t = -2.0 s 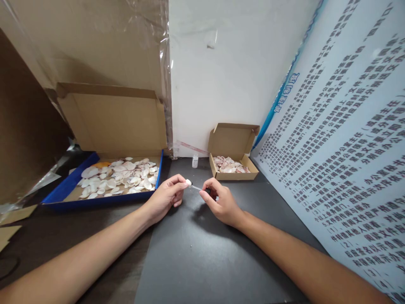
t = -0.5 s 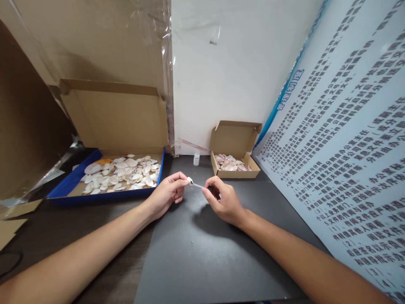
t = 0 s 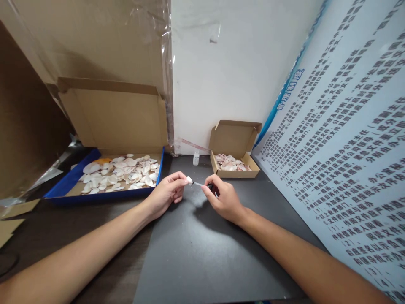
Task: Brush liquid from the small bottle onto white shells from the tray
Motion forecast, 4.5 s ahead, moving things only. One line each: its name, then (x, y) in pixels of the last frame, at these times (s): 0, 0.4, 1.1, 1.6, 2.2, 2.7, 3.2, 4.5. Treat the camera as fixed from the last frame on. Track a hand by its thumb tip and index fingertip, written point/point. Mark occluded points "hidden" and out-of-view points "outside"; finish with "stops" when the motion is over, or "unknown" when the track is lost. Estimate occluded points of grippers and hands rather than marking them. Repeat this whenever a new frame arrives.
small white shell: (189, 181) (189, 181) (189, 181) (189, 182) (186, 185) (186, 188) stops
left hand: (190, 181)/(184, 184) (190, 181)/(184, 185) (190, 181)/(185, 184) (191, 182)/(185, 185) (187, 186)/(185, 187) stops

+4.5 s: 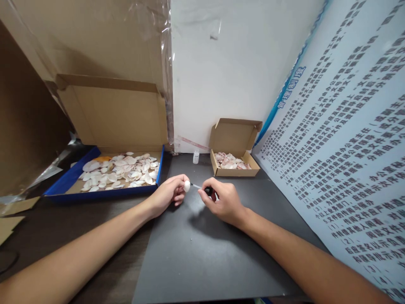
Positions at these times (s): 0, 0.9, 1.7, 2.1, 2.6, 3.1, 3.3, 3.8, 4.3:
small white shell: (187, 186) (187, 185) (187, 185) (186, 185) (185, 185) (185, 187) (185, 187) (184, 186) (177, 176)
left hand: (186, 186)/(186, 186) (188, 184)/(187, 186) (188, 184)/(185, 186) (188, 183)/(184, 187) (187, 184)/(183, 186) (187, 186)/(184, 187) (186, 186)/(183, 188) (186, 185)/(183, 186) (178, 175)/(177, 179)

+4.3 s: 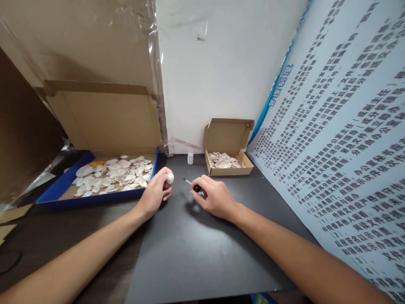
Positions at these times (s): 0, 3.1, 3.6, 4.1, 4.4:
small white shell: hidden hidden (147, 157) (185, 177) (184, 179)
left hand: (170, 177)/(169, 181) (130, 177)/(131, 175) (155, 158)/(149, 163) (189, 180)/(183, 182) (189, 180)/(184, 182)

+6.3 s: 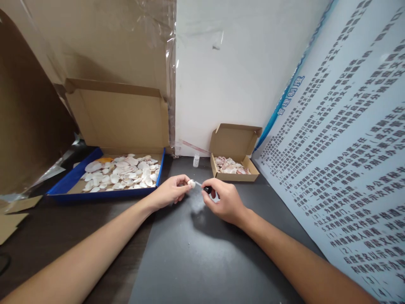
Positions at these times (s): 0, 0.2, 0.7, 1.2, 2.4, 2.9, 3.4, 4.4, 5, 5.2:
black-capped applicator brush: (204, 187) (204, 189) (202, 190) (203, 189) (206, 185) (205, 186) (209, 180) (205, 183) (205, 185) (204, 186)

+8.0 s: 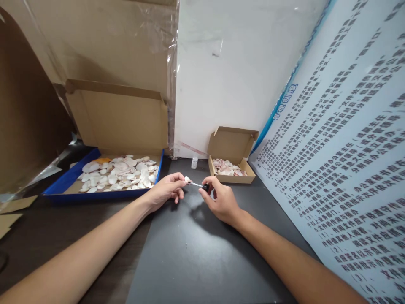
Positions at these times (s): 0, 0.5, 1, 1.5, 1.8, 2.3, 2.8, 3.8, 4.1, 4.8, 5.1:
left hand: (191, 181)/(183, 184) (191, 180)/(185, 184) (191, 181)/(186, 185) (192, 184)/(185, 185) (193, 183)/(187, 185) (192, 182)/(189, 185) (192, 182)/(189, 184) (192, 182)/(189, 185) (192, 181)/(189, 186) (190, 185)/(193, 183) (190, 185)/(192, 183)

